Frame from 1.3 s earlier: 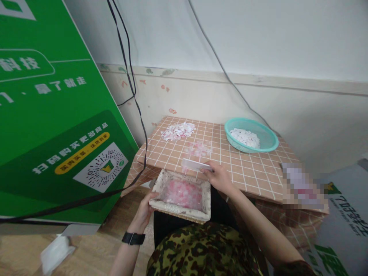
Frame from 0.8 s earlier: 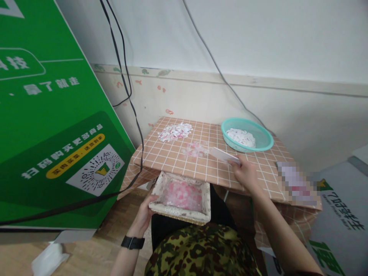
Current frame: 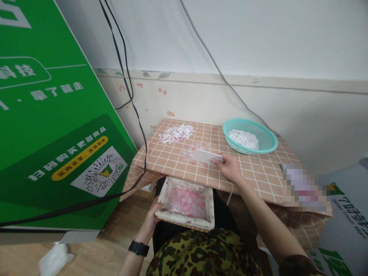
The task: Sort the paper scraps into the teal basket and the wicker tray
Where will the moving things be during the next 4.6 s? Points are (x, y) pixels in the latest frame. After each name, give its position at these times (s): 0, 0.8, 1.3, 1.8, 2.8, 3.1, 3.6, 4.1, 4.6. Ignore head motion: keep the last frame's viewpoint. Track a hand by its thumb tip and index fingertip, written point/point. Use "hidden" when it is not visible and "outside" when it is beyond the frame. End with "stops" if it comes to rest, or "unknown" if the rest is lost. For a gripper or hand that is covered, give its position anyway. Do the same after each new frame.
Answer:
wicker tray: (186, 203) (186, 203) (187, 203) (186, 203) (185, 202) (183, 199) (181, 200) (179, 199) (176, 198)
white plastic scraper card: (207, 157) (193, 152) (186, 150) (189, 150) (214, 162) (203, 164) (201, 158) (189, 167) (181, 165)
left hand: (163, 204)/(165, 202) (163, 204)/(166, 202) (163, 204)/(166, 197) (163, 203)/(167, 198) (160, 201)/(163, 202) (158, 196)/(162, 193) (156, 196)/(160, 191) (154, 196)/(158, 191) (152, 195)/(155, 193)
right hand: (213, 160)/(214, 162) (201, 155)/(200, 154) (193, 152)/(193, 151) (195, 152)/(197, 152) (220, 167)/(220, 167) (211, 169)/(210, 168) (208, 164)/(206, 162) (197, 169)/(196, 168) (190, 170)/(185, 168)

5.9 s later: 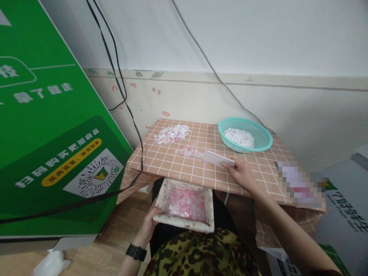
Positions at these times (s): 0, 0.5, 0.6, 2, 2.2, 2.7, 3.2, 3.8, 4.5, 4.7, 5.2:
white plastic scraper card: (219, 160) (210, 151) (206, 154) (215, 157) (204, 160) (201, 163) (215, 156) (211, 158) (197, 154) (196, 153) (196, 151)
left hand: (161, 208)/(164, 203) (161, 208)/(164, 201) (161, 207)/(165, 202) (164, 214)/(167, 203) (164, 212)/(167, 203) (163, 201)/(165, 195) stops
right hand: (225, 163)/(224, 165) (216, 155)/(217, 158) (214, 156)/(214, 159) (220, 162)/(221, 149) (211, 164)/(211, 151) (207, 167)/(207, 154) (220, 159)/(221, 148) (216, 160)/(216, 149) (204, 156)/(202, 146) (202, 155)/(200, 144) (202, 152)/(199, 142)

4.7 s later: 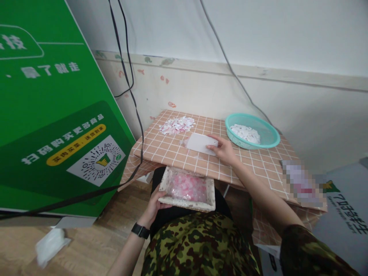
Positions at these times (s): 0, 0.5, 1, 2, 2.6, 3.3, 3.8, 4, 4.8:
white plastic scraper card: (202, 144) (202, 143) (216, 149) (214, 145) (220, 145) (220, 147) (210, 152) (206, 151) (209, 151)
right hand: (208, 147)/(207, 136) (208, 144)/(206, 134) (223, 150)/(223, 140) (221, 147)/(223, 137) (225, 147)/(226, 139) (226, 150)/(228, 141) (217, 154)/(219, 145) (212, 153)/(213, 143) (215, 152)/(215, 143)

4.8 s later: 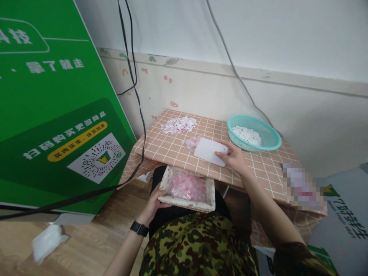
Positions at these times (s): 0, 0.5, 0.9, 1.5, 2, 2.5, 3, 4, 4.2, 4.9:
white plastic scraper card: (211, 152) (208, 144) (199, 143) (197, 152) (216, 134) (215, 136) (217, 138) (210, 142) stops
right hand: (217, 153)/(217, 143) (214, 146)/(214, 136) (205, 144)/(204, 135) (203, 154)/(200, 145) (224, 133)/(223, 127) (221, 136)/(220, 130) (225, 134)/(224, 129) (217, 138)/(215, 134) stops

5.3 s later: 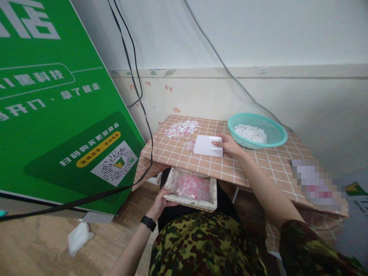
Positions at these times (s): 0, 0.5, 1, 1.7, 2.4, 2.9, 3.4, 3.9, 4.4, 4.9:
white plastic scraper card: (208, 146) (206, 151) (212, 139) (210, 145) (210, 148) (212, 146) (210, 146) (206, 154) (206, 151) (204, 150)
right hand: (214, 143)/(216, 142) (211, 150)/(216, 147) (219, 134)/(220, 134) (215, 139)/(216, 139) (214, 144)/(217, 143) (216, 141)/(218, 140) (214, 142)/(215, 142) (210, 149)/(211, 147) (212, 148)/(215, 145) (210, 147)/(214, 145)

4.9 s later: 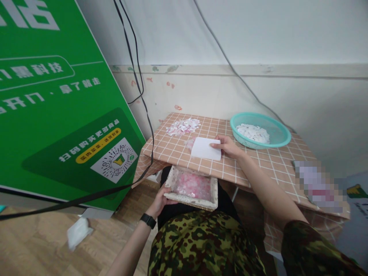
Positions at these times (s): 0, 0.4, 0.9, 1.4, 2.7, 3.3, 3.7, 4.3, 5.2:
white plastic scraper card: (206, 149) (206, 155) (214, 140) (210, 146) (205, 143) (207, 143) (207, 143) (203, 145) (207, 145)
right hand: (213, 146)/(216, 144) (212, 152)/(215, 149) (222, 133)/(222, 135) (217, 138)/(217, 140) (212, 140)/(213, 139) (213, 138)/(213, 137) (212, 138)/(212, 136) (208, 140)/(208, 138) (212, 139)/(213, 138)

